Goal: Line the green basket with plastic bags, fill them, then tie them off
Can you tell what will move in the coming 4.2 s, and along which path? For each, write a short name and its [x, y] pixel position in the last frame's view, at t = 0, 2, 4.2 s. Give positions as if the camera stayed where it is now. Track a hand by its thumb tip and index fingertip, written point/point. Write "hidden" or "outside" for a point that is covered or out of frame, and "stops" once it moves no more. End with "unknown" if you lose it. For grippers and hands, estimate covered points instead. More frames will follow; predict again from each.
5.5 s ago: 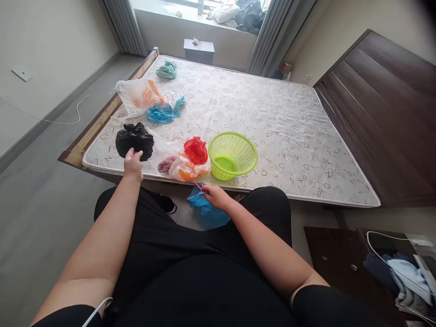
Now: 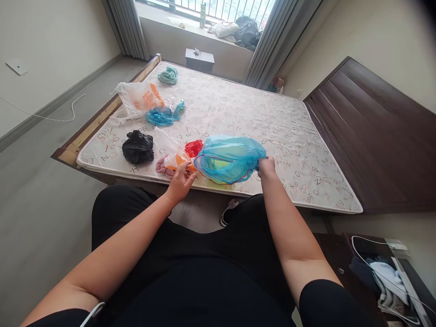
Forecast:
blue plastic bag with red drawstring: [230, 159] [218, 185] [221, 178]
green plastic basket: [228, 162] [235, 184] [220, 168]
left hand: [195, 174]/[192, 162] [209, 188]/[204, 182] [204, 183]/[201, 178]
right hand: [256, 156]/[261, 154] [214, 181]/[216, 181] unknown

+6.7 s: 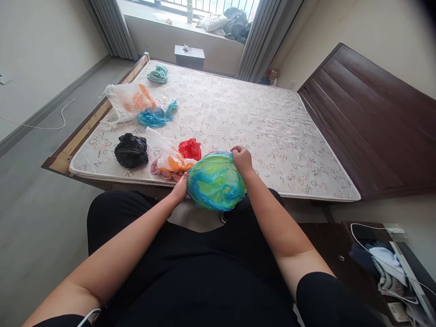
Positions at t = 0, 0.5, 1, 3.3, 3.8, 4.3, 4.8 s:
blue plastic bag with red drawstring: [216, 182] [220, 184] [224, 185] [222, 192] [221, 193] [223, 190] [224, 190]
green plastic basket: [216, 182] [220, 184] [223, 185] [221, 193] stops
left hand: [190, 173]/[195, 176] [201, 185]/[200, 182] [205, 189]/[206, 190] [206, 195]/[205, 193] stops
right hand: [235, 152]/[230, 152] [230, 147]/[225, 153] [207, 184]/[209, 170] unknown

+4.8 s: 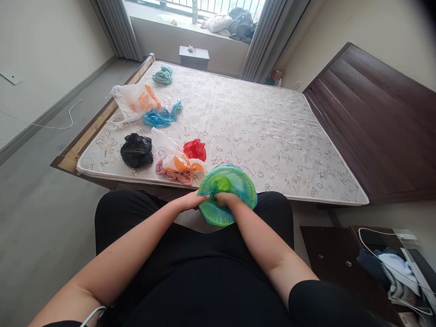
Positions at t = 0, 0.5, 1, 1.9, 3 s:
left hand: [212, 195]/[210, 195] [212, 197]/[209, 196] [212, 196]/[210, 195] [212, 195]/[210, 195] [203, 182]/[201, 170]
right hand: [218, 203]/[214, 202] [214, 193]/[207, 188] [219, 185]/[216, 185] unknown

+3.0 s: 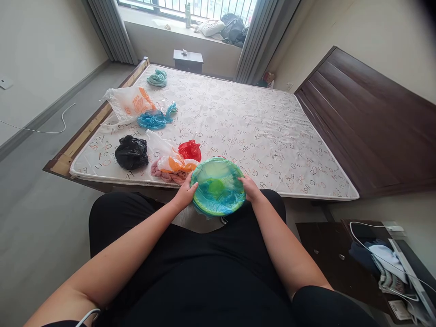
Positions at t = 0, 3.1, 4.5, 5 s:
blue plastic bag with red drawstring: [218, 187] [218, 175] [217, 181] [219, 174]
green plastic basket: [218, 186] [219, 176] stops
left hand: [197, 182]/[196, 171] [207, 198]/[209, 203] [207, 200]/[209, 200] [206, 197]/[208, 197]
right hand: [236, 179]/[234, 175] [208, 189]/[208, 188] unknown

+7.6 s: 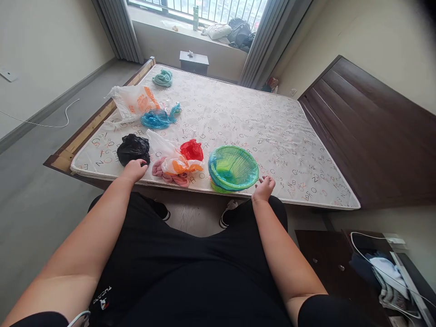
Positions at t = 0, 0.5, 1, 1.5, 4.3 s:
black plastic bag: [134, 150] [134, 150] [133, 151] [131, 151] [188, 210]
left hand: [147, 167]/[146, 164] [148, 175]/[144, 171] [155, 172]/[146, 172] [144, 167]/[139, 167] [192, 187]/[198, 194]
right hand: [269, 178]/[266, 177] [274, 181]/[270, 179] [272, 182]/[268, 179] [271, 183]/[267, 180] [184, 207]/[182, 202]

